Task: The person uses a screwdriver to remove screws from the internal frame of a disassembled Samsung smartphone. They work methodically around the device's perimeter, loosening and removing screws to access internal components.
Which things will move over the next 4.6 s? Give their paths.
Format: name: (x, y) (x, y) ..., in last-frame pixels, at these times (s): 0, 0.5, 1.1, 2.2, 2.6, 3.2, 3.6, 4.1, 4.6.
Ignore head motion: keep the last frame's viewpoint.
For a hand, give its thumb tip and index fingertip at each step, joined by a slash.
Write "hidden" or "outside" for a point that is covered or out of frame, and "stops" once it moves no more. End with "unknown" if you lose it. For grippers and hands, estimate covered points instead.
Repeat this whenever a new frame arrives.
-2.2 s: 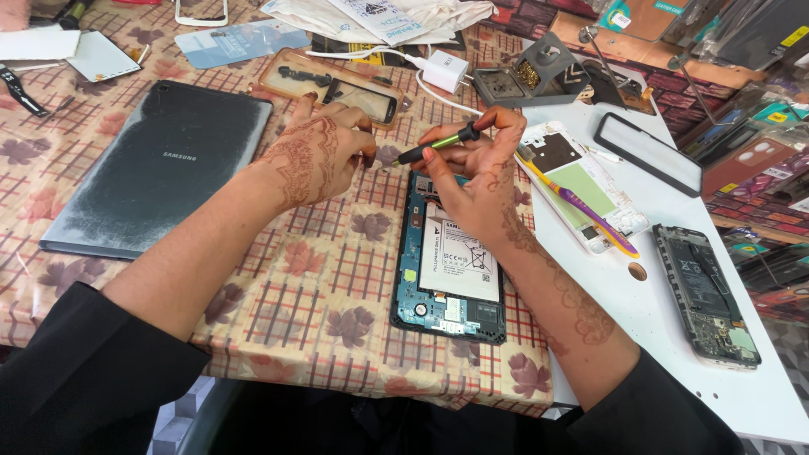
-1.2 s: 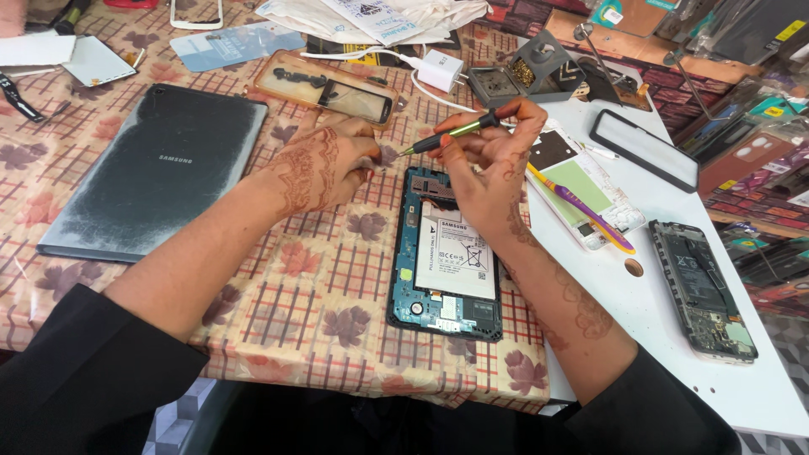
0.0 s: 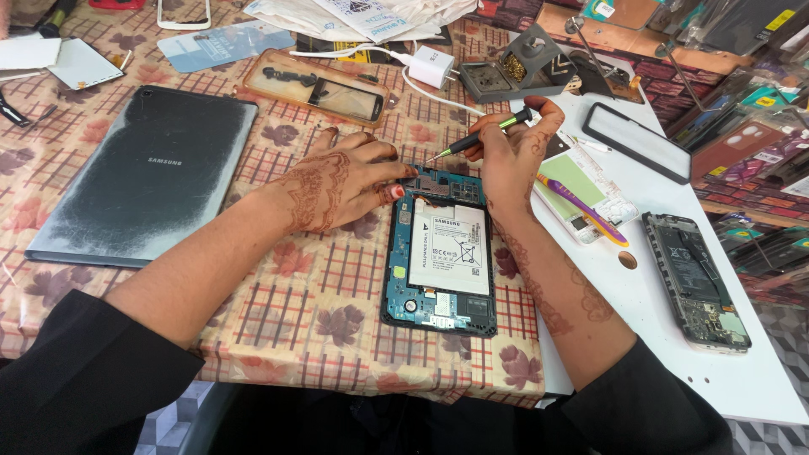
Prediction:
black and green precision screwdriver: (478, 138) (480, 138) (467, 129) (444, 119) (449, 119) (438, 123) (432, 120) (447, 113) (437, 120)
left hand: (391, 196)/(404, 173) (392, 197)/(405, 170) (397, 197)/(407, 169) (393, 198)/(407, 167) (396, 197)/(406, 167) (341, 171)/(365, 146) (347, 179)/(361, 156) (339, 176)/(359, 155) (339, 175)/(362, 151)
right hand: (492, 128)/(524, 101) (492, 128)/(525, 101) (465, 128)/(497, 84) (425, 127)/(469, 80) (434, 130)/(483, 76) (418, 136)/(459, 89) (423, 132)/(445, 78) (439, 124)/(475, 69) (419, 133)/(461, 76)

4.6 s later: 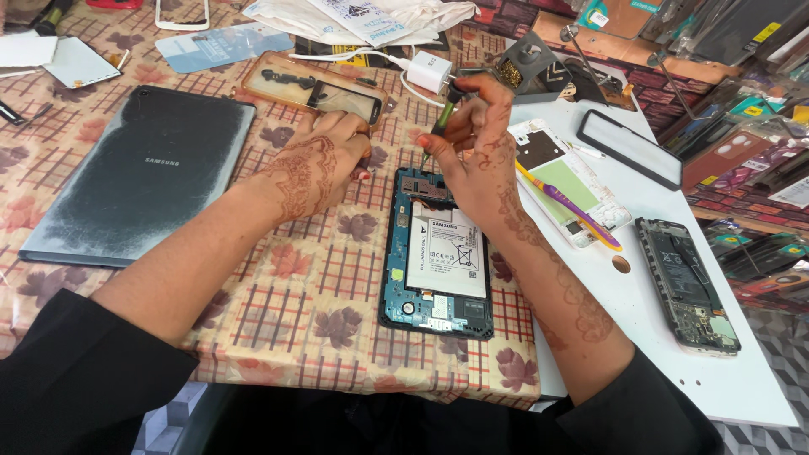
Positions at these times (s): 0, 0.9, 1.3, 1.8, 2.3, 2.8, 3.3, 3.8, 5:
black and green precision screwdriver: (440, 124) (472, 121) (442, 135) (457, 128) (513, 130) (488, 226) (468, 241) (470, 241) (472, 249)
left hand: (341, 177)/(364, 153) (343, 172)/(366, 145) (341, 174)/(368, 143) (346, 176)/(366, 151) (364, 185)/(371, 151) (411, 308)/(450, 195) (411, 317)/(458, 212) (411, 320)/(453, 214) (411, 319)/(449, 216)
right hand: (422, 136)/(464, 82) (463, 120)/(515, 76) (435, 135)/(485, 112) (451, 127)/(502, 100) (522, 121)/(561, 72) (500, 223)/(521, 158) (480, 248)/(490, 175) (483, 246)/(494, 174) (484, 254)/(495, 182)

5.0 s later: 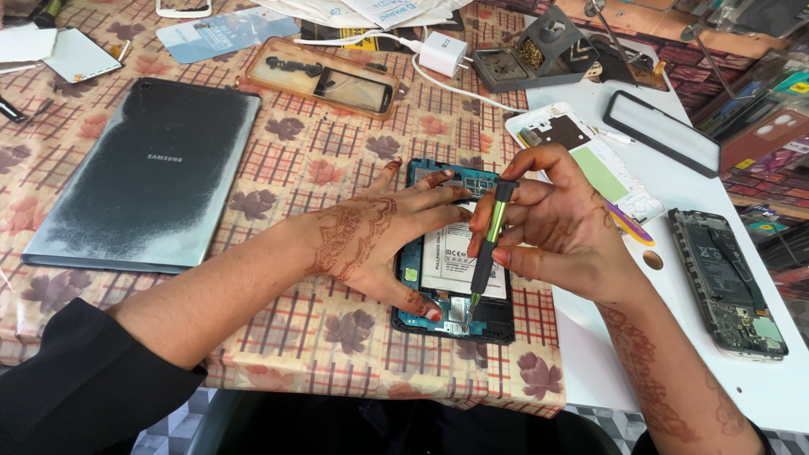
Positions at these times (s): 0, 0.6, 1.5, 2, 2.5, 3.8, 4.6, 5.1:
left hand: (422, 322)/(462, 212) (421, 325)/(467, 237) (423, 321)/(461, 253) (425, 343)/(455, 312) stops

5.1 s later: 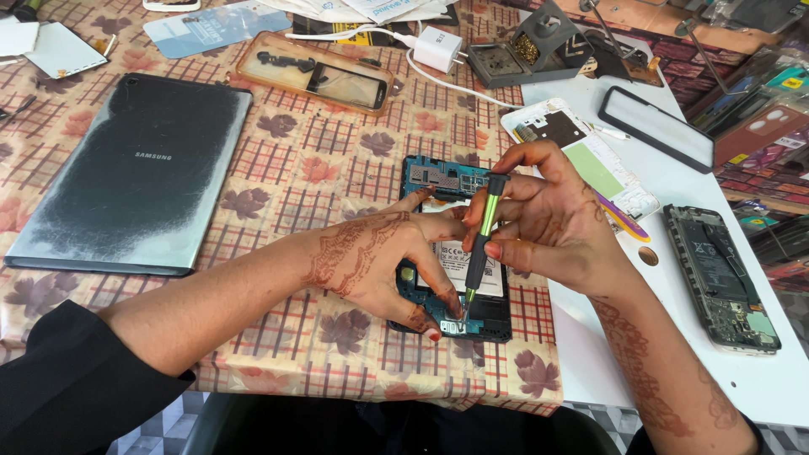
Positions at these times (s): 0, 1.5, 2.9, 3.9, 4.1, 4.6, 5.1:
black and green precision screwdriver: (480, 244) (506, 334) (489, 311) (541, 335) (528, 342) (510, 335) (562, 260)
left hand: (423, 343)/(451, 319) (417, 341)/(447, 321) (423, 329)/(446, 309) (356, 176)/(364, 161) (351, 178)/(363, 157) (442, 254)/(447, 240) (421, 229)/(430, 219)
right hand: (495, 248)/(501, 171) (506, 363)/(582, 312) (482, 329)/(544, 296) (542, 357)/(561, 332) (526, 355)/(560, 331) (499, 342)/(569, 322) (531, 277)/(633, 224)

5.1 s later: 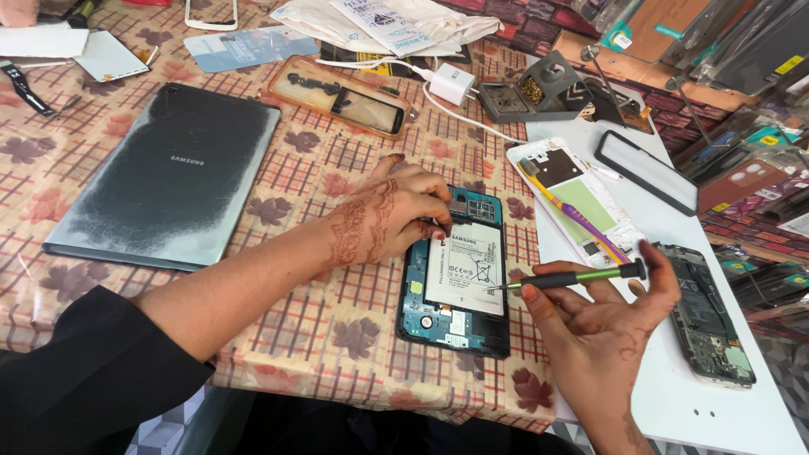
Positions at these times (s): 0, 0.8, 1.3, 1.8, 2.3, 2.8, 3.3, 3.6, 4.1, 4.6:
black and green precision screwdriver: (566, 278) (549, 293) (555, 303) (543, 335) (541, 337) (546, 340) (542, 344) (546, 349) stops
left hand: (432, 242)/(441, 232) (424, 228)/(427, 214) (430, 235)/(429, 215) (431, 236)/(427, 216) (433, 238)/(429, 217) (433, 239)/(429, 218) stops
right hand: (537, 292)/(633, 249) (526, 299)/(592, 291) (532, 308)/(603, 297) (518, 343)/(592, 328) (516, 344)/(589, 326) (519, 346)/(596, 329) (516, 347)/(593, 335) stops

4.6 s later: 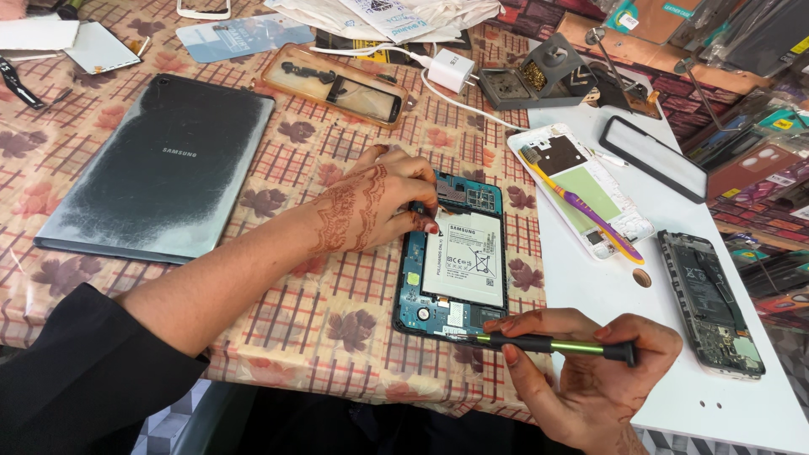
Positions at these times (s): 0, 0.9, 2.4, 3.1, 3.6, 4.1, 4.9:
black and green precision screwdriver: (546, 344) (533, 338) (497, 324) (514, 312) (516, 310) (512, 302) (524, 301)
left hand: (431, 237)/(425, 217) (432, 236)/(427, 217) (411, 309)/(450, 225) (438, 258)/(441, 204) (443, 232)/(439, 202) (401, 354)/(434, 320) (415, 355)/(430, 327)
right hand: (513, 347)/(595, 334) (496, 346)/(589, 316) (466, 349)/(554, 303) (473, 333)/(579, 289) (496, 316)/(589, 284) (502, 315)/(582, 273) (519, 299)/(540, 291)

